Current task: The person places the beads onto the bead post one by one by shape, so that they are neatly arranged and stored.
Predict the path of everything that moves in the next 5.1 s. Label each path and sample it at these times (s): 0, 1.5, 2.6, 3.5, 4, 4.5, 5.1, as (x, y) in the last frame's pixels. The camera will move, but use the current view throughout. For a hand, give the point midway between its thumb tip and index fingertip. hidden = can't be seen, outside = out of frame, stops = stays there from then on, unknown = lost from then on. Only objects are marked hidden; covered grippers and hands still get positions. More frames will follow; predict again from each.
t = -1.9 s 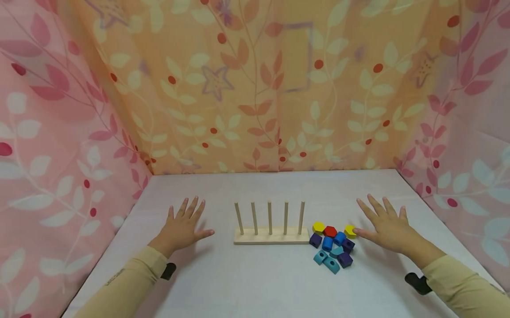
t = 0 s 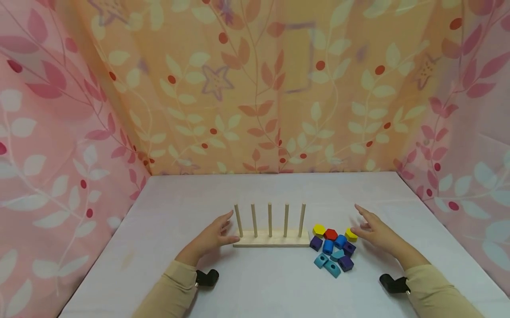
yellow hexagonal bead: (351, 234) (352, 235) (331, 197) (279, 190) (253, 192) (237, 198) (235, 202)
left hand: (235, 226) (238, 241) stops
right hand: (353, 218) (353, 237) (331, 199) (276, 193) (250, 196) (234, 200) (232, 204)

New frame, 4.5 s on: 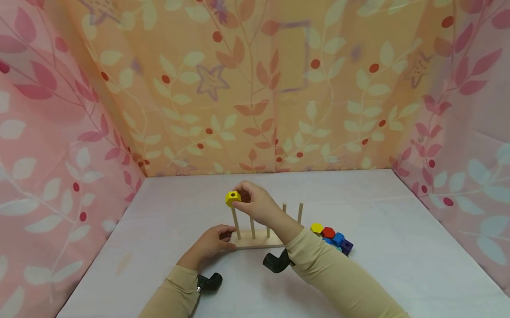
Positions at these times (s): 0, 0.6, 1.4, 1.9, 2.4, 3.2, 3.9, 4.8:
yellow hexagonal bead: (233, 198) (232, 202) (234, 210) (235, 219) (236, 226) (238, 234) stops
right hand: (230, 200) (229, 204) (235, 208) (237, 219) (237, 226) (241, 231) (244, 227) (281, 226)

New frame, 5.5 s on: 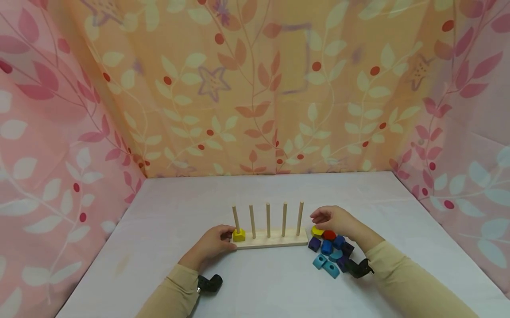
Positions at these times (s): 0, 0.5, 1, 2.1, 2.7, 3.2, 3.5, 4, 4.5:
yellow hexagonal bead: (317, 231) (317, 231) (316, 231) (316, 233) (314, 233) (315, 213) (314, 198) (294, 179) (257, 187)
right hand: (313, 224) (315, 228) (319, 234) (316, 235) (314, 234) (316, 213) (315, 198) (294, 179) (257, 189)

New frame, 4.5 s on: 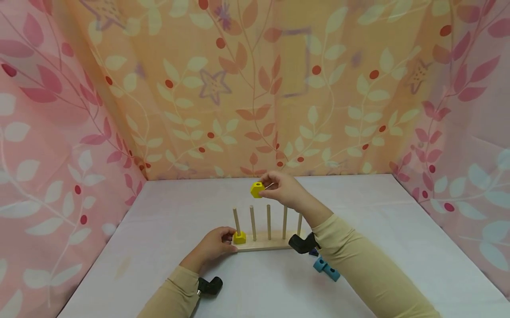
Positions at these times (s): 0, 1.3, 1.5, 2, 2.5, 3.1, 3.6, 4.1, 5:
yellow hexagonal bead: (257, 189) (234, 208) (235, 209) (236, 220) (238, 231) stops
right hand: (258, 191) (233, 207) (236, 205) (239, 217) (240, 231) (242, 230) (250, 231) (273, 232) (327, 234)

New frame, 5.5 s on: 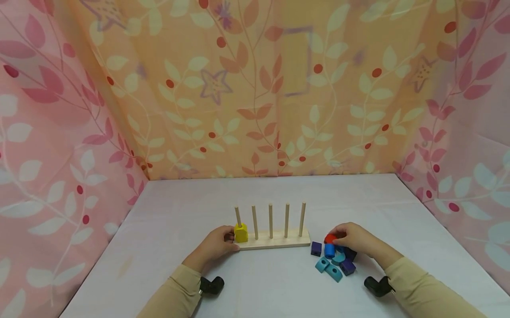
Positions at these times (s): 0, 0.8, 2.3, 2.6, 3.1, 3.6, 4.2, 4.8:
red hexagonal bead: (331, 238) (331, 241) (301, 197) (281, 196) (252, 198) (236, 201) (237, 201) (236, 209)
right hand: (330, 242) (329, 245) (298, 198) (279, 196) (251, 200) (236, 202) stops

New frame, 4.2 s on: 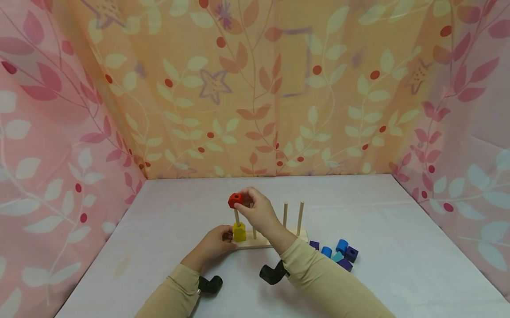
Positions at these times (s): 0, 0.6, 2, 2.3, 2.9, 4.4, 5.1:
red hexagonal bead: (236, 201) (235, 208) (238, 221) stops
right hand: (234, 201) (236, 204) (239, 223) (244, 223) (260, 226) (350, 251) (349, 255)

